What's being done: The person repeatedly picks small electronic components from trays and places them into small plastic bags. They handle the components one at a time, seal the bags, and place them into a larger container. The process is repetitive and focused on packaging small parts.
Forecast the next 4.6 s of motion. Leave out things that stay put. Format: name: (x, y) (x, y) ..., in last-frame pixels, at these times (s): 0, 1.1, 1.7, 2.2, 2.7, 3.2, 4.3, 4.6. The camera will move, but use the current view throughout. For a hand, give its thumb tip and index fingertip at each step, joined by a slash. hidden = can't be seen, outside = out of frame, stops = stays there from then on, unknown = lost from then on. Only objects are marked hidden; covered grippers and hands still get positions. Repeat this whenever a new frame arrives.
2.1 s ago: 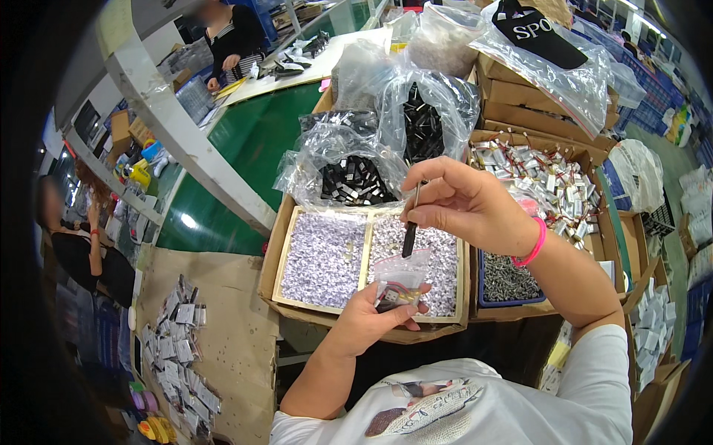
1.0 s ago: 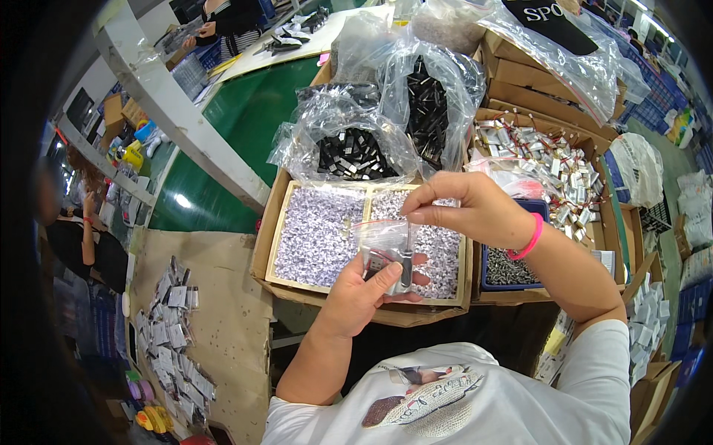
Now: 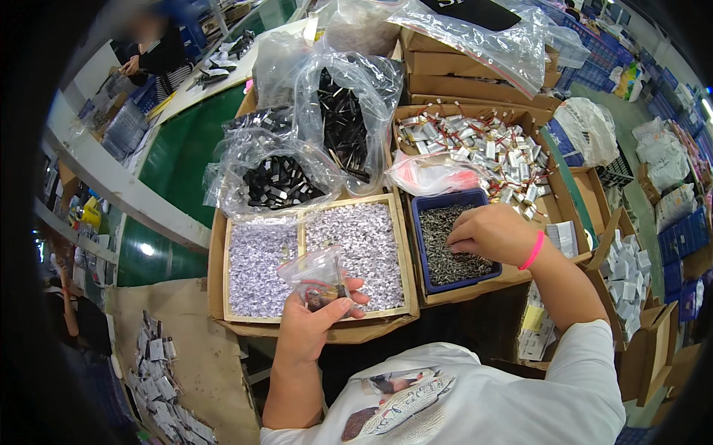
clear zip bag of small parts: (316, 279) (331, 279) (334, 288) (316, 297) (220, 312) (236, 299) (314, 292) (322, 291)
small black screwdriver: (341, 284) hidden hidden hidden (238, 309) (256, 298) hidden hidden
left hand: (348, 301)/(343, 273) (354, 297)/(352, 276) (355, 304)/(351, 285) (331, 306)/(327, 287) (244, 314)/(231, 294) (263, 305)/(252, 285) (344, 296)/(335, 278) (350, 296)/(345, 276)
right hand: (459, 250)/(458, 244) (462, 231)/(463, 229) (327, 274)/(321, 266) (296, 276)/(293, 269) (281, 262)/(277, 251) (357, 264)/(349, 263) (324, 277)/(316, 269) (324, 273)/(333, 261)

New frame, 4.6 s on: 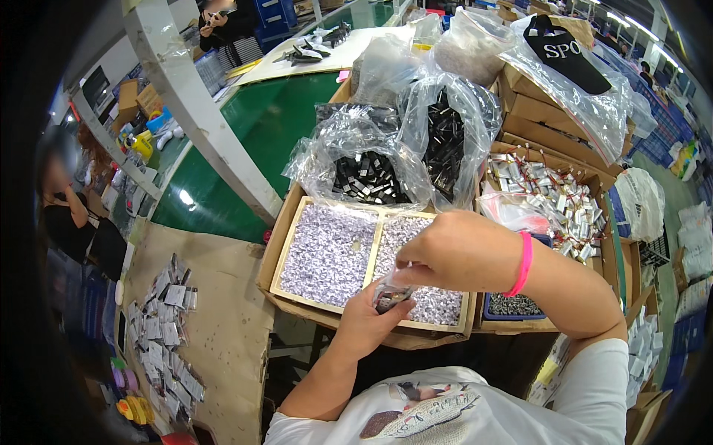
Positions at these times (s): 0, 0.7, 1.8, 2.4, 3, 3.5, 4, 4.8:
clear zip bag of small parts: (391, 291) (398, 295) (406, 282) (403, 270) (408, 270) (415, 273) (436, 273) (424, 290)
left hand: (412, 303)/(410, 283) (389, 286)/(395, 270) (398, 263)/(403, 252) (420, 266)/(419, 245) (410, 265)/(406, 248) (408, 269)/(402, 253) (414, 265)/(412, 253) (423, 283)/(423, 271)
right hand: (409, 274)/(417, 267) (417, 288)/(413, 276) (418, 276)/(416, 265) (418, 260)/(418, 249) (425, 262)/(426, 253) (431, 268)/(434, 261) (452, 259)/(455, 250) (438, 284)/(437, 272)

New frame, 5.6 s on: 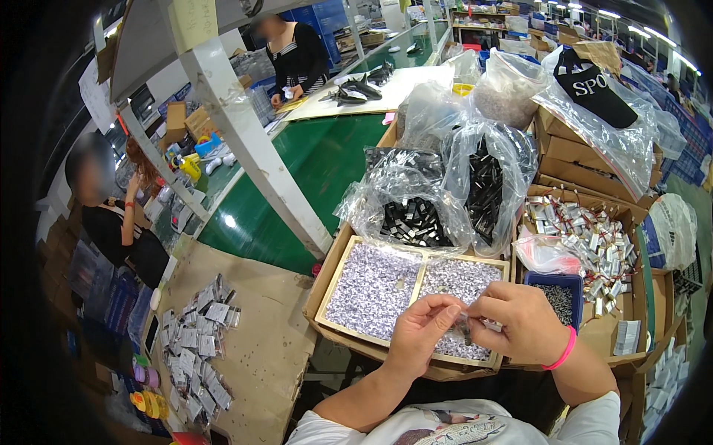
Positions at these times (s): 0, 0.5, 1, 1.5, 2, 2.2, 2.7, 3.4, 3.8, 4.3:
clear zip bag of small parts: (462, 325) (461, 324) (454, 327) (446, 322) (442, 314) (440, 316) (447, 322) (462, 330) stops
left hand: (451, 311)/(458, 301) (459, 312)/(462, 308) (448, 309)/(449, 306) (416, 294)/(418, 294) (404, 295)/(407, 291) (407, 299)/(408, 294) (426, 316)/(419, 299) (466, 317)/(462, 308) (462, 319)/(459, 312) (443, 323)/(444, 314)
right hand: (474, 325)/(476, 317) (471, 326)/(474, 318) (463, 332)/(463, 329) (482, 329)/(483, 316) (468, 315)/(467, 299) (464, 315)/(463, 303) (469, 311)/(465, 301) (473, 315)/(475, 308) (473, 319)/(476, 315) (472, 325)/(474, 319)

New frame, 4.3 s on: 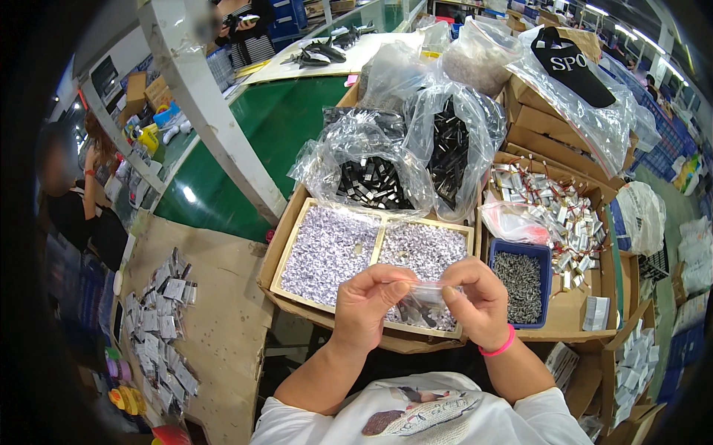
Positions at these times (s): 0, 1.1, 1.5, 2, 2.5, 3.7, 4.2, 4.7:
clear zip bag of small parts: (423, 304) (400, 305) (372, 293) hidden hidden hidden hidden hidden
empty clear zip bag: hidden hidden hidden hidden hidden (482, 202) (505, 212) (415, 304)
left hand: (406, 291)/(407, 282) (406, 283)/(400, 281) (365, 280)/(358, 279) (151, 291)/(145, 284) (214, 283)/(203, 269) (423, 348)/(427, 342) (405, 341)/(409, 335) (402, 307)/(407, 303)
right hand: (438, 294)/(440, 287) (421, 284)/(423, 277) (415, 291)/(420, 283) (431, 318)/(445, 308) (500, 294)/(499, 287) (496, 220)/(499, 221) (521, 225)/(524, 226) (439, 310)/(436, 302)

